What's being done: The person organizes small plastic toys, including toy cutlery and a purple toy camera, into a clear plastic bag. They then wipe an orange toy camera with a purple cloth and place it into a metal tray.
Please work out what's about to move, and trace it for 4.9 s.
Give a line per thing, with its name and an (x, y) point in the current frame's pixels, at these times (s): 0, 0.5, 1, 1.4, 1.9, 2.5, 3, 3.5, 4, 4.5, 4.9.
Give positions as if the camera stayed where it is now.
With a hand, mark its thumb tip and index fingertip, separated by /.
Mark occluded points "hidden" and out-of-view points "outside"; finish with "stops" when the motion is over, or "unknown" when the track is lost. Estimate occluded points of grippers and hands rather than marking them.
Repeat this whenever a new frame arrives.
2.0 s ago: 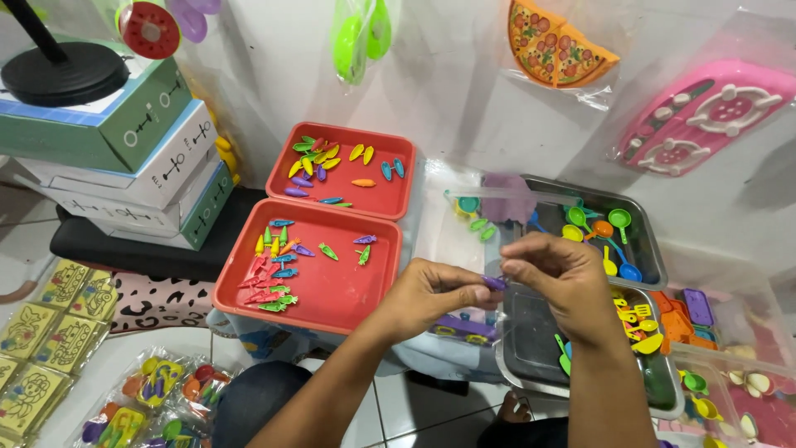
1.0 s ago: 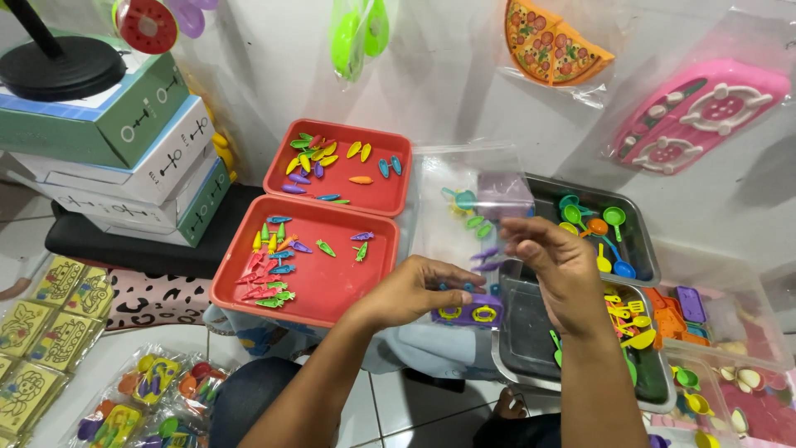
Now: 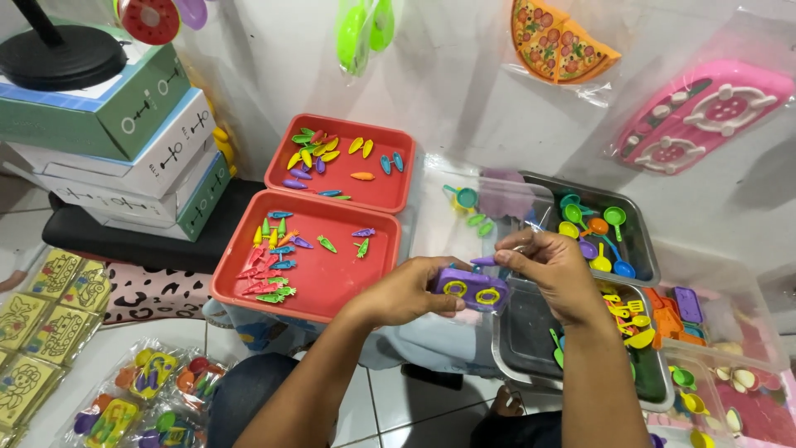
clear plastic bag: (480, 246) (483, 243) (484, 238) (438, 270) (428, 274) (419, 274) (454, 303) stops
purple toy stove: (471, 290) (475, 278) (474, 269) (451, 337) (423, 337) (413, 341) (427, 352) stops
pair of small green toy vegetables: (480, 224) (480, 224) (480, 224) (480, 224) (477, 226) (507, 196) (502, 239) (499, 245) (501, 242) (503, 244) (486, 251)
left hand: (460, 306)/(471, 271) (464, 292)/(471, 269) (466, 291)/(468, 268) (444, 234)/(450, 196) (429, 221)/(440, 207) (433, 236)/(441, 221) (476, 282)/(478, 263) (477, 281)/(476, 260) (469, 280)/(472, 253) stops
right hand: (503, 259)/(504, 248) (494, 284)/(487, 233) (475, 278)/(482, 230) (458, 335)/(446, 300) (479, 241)/(488, 225) (535, 199)/(531, 196) (529, 241)/(528, 236) (529, 245)/(524, 240) (531, 250)/(530, 238) (532, 251)/(531, 239) (516, 259)/(515, 246)

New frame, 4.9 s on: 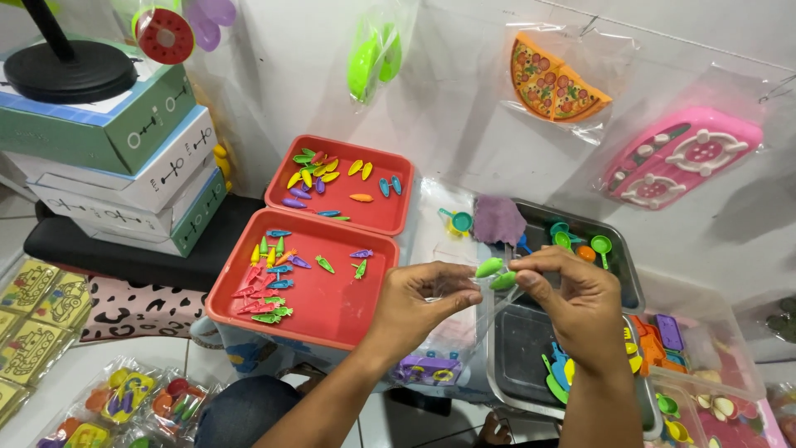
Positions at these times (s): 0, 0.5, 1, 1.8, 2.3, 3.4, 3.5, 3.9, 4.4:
clear plastic bag: (453, 321) (451, 321) (457, 319) (450, 324) (439, 320) (448, 273) (450, 270) (505, 223) (511, 227)
purple toy stove: (429, 370) (425, 370) (427, 371) (425, 376) (420, 372) (442, 324) (444, 321) (463, 304) (464, 306)
pair of small green toy vegetables: (496, 274) (508, 283) (500, 287) (490, 289) (474, 273) (459, 288) (467, 286) (524, 248) (497, 283)
left hand: (477, 301)/(474, 275) (478, 303)/(478, 278) (480, 302)/(482, 283) (481, 302)/(485, 287) (461, 270)/(465, 258) (461, 272)/(465, 258) (467, 279)/(467, 245) (463, 317)/(467, 289) (465, 319)/(469, 293)
right hand: (518, 281)/(516, 269) (531, 291)/(530, 280) (524, 284)/(517, 274) (511, 288)/(505, 283) (487, 286)/(484, 262) (457, 316)/(450, 309) (459, 315)/(454, 306) (509, 284)/(510, 267) (518, 268)/(512, 252)

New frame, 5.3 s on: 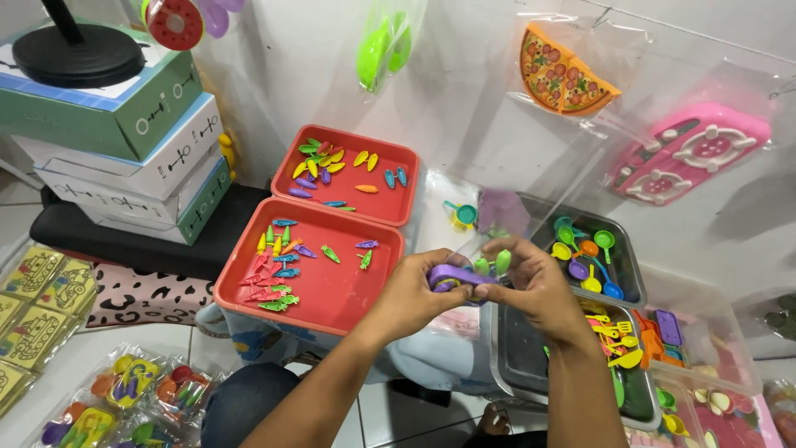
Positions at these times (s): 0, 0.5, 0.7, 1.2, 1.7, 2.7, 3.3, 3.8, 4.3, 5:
clear plastic bag: (504, 218) (504, 213) (519, 223) (503, 236) (510, 216) (514, 211) (502, 209) (453, 267) (449, 261) (421, 262)
purple toy stove: (461, 281) (459, 280) (462, 290) (468, 299) (463, 288) (469, 276) (466, 273) (441, 311) (431, 314) (408, 310)
pair of small green toy vegetables: (493, 264) (487, 265) (490, 277) (492, 290) (483, 290) (485, 281) (482, 280) (450, 316) (444, 315) (420, 312)
yellow toy pot: (461, 221) (461, 221) (461, 221) (461, 221) (461, 221) (461, 221) (461, 221) (461, 221) (480, 214) (508, 204)
left hand: (471, 296)/(469, 274) (462, 295)/(463, 271) (463, 305)/(469, 279) (476, 313)/(474, 285) (476, 292)/(473, 265) (469, 290)/(469, 249) (468, 270)/(469, 248) (445, 235)/(460, 226) (440, 233)/(454, 228) (431, 230)/(440, 221)
right hand: (476, 296)/(484, 250) (492, 288)/(485, 246) (506, 268)/(501, 251) (516, 256)/(505, 247) (494, 284)/(494, 243) (499, 267)/(500, 237) (491, 272)/(488, 241) (460, 324)/(449, 294) (453, 231)/(479, 210) (504, 221)/(525, 199)

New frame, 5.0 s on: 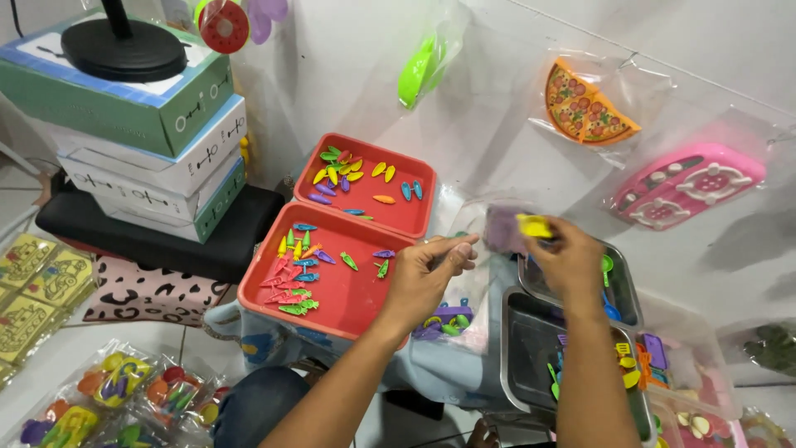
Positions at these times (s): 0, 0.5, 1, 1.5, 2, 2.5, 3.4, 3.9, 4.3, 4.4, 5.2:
clear plastic bag: (458, 276) (477, 285) (483, 282) (487, 284) (531, 300) (535, 300) (527, 301) (504, 287) (532, 305) (533, 305) (448, 237)
purple toy stove: (443, 322) (463, 327) (470, 316) (472, 317) (500, 314) (500, 323) (500, 339) (485, 320) (504, 332) (495, 340) (460, 269)
pair of small green toy vegetables: (455, 325) (470, 333) (473, 323) (476, 323) hidden hidden (512, 345) (488, 326) (506, 344) (505, 346) (459, 277)
yellow toy pot: (535, 227) (518, 268) (507, 258) (554, 256) (597, 268) (582, 286) (533, 281) (508, 284) (511, 317) (512, 313) (447, 252)
left hand: (470, 247)/(478, 239) (485, 260)/(488, 251) (491, 268)/(485, 246) (488, 262)/(496, 253) (516, 300)/(521, 290) (520, 311)/(524, 291) (522, 299)/(524, 274) (515, 291)/(510, 244) (507, 342)/(515, 304) (504, 336)/(510, 307) (464, 271)/(460, 240)
right hand: (524, 241)/(544, 222) (509, 290)/(515, 248) (517, 275)/(520, 263) (571, 266)/(572, 257) (598, 283)/(614, 277) (581, 295)/(585, 285) (584, 317)/(664, 236) (537, 276)/(540, 272) (589, 267)/(586, 265) (604, 262)/(599, 258) (487, 253)/(487, 234)

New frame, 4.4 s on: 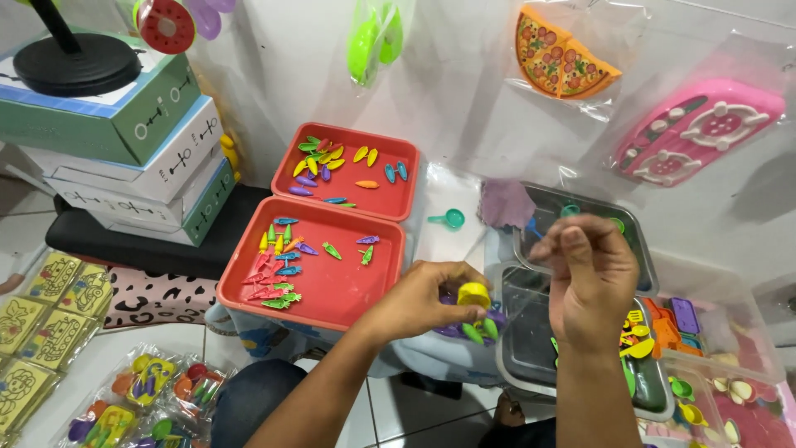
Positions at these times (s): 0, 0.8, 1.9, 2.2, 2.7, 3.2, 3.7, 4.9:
clear plastic bag: (504, 284) (412, 221) (519, 258) (527, 274) (526, 262) (482, 239) (473, 240) (468, 244)
purple toy stove: (470, 324) (428, 253) (473, 311) (479, 318) (476, 320) (462, 301) (462, 297) (453, 289)
pair of small green toy vegetables: (480, 330) (426, 262) (467, 316) (473, 324) (481, 324) (471, 303) stops
yellow toy pot: (473, 295) (405, 237) (459, 285) (466, 295) (465, 286) (447, 263) (452, 260) (453, 266)
teal toy pan: (453, 218) (457, 222) (679, 230) (629, 238) (501, 290) (481, 261) (483, 268) (486, 275)
left hand: (478, 319)/(485, 288) (431, 255)/(425, 223) (477, 310)/(478, 280) (482, 321)/(489, 289) (487, 308)/(489, 286) (473, 281)/(468, 251) (472, 277)/(470, 245) (450, 239)/(463, 226)
right hand: (574, 229)/(568, 226) (473, 233)/(471, 213) (714, 258)/(761, 260) (646, 251)/(674, 250) (631, 253)/(661, 189) (502, 254)/(504, 223) (492, 264)/(491, 251) (506, 259)/(505, 248)

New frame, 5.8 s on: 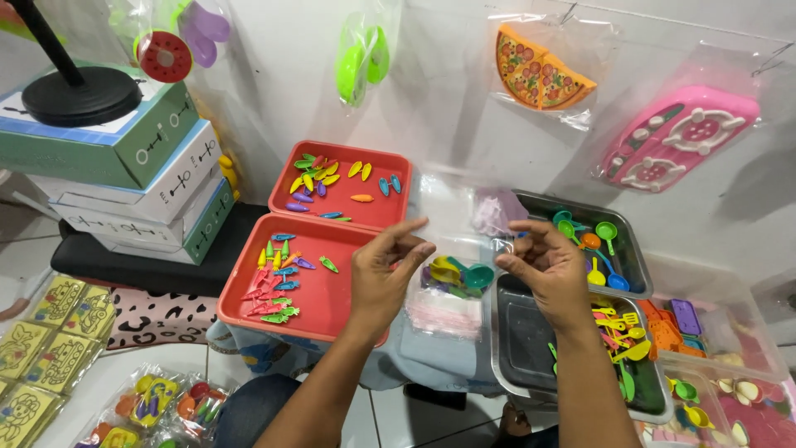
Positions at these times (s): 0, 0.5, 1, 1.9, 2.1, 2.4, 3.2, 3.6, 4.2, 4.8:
clear plastic bag: (458, 243) (459, 263) (472, 288) (452, 242) (453, 245) (440, 260) (440, 248) (443, 251) (436, 255) (159, 349)
purple toy stove: (448, 283) (458, 300) (469, 318) (451, 278) (450, 282) (444, 292) hidden hidden (446, 283) (195, 376)
pair of small green toy vegetables: (464, 291) (472, 281) (492, 318) (471, 283) (471, 283) (460, 286) hidden hidden (458, 273) (217, 364)
yellow toy pot: (445, 270) (449, 261) (454, 288) (436, 250) (439, 253) (423, 253) (436, 262) (438, 265) (417, 243) (139, 369)
teal toy pan: (476, 276) (477, 267) (492, 288) (470, 244) (474, 246) (458, 247) hidden hidden (449, 238) (188, 330)
left hand: (434, 248)/(426, 218) (436, 255)/(433, 247) (465, 289)/(462, 251) (458, 287)/(451, 258) (460, 284)/(453, 257) (443, 267)/(447, 228) (437, 268)/(460, 243) (439, 274)/(462, 247) (422, 251)/(437, 247) (184, 394)/(160, 363)
right hand: (497, 259)/(513, 226) (497, 255)/(500, 251) (508, 247)/(505, 246) (477, 268)/(477, 236) (482, 269)/(485, 224) (472, 268)/(481, 228) (442, 287)/(438, 239) (443, 292)/(439, 242) (480, 264)/(502, 226) (437, 353)/(408, 311)

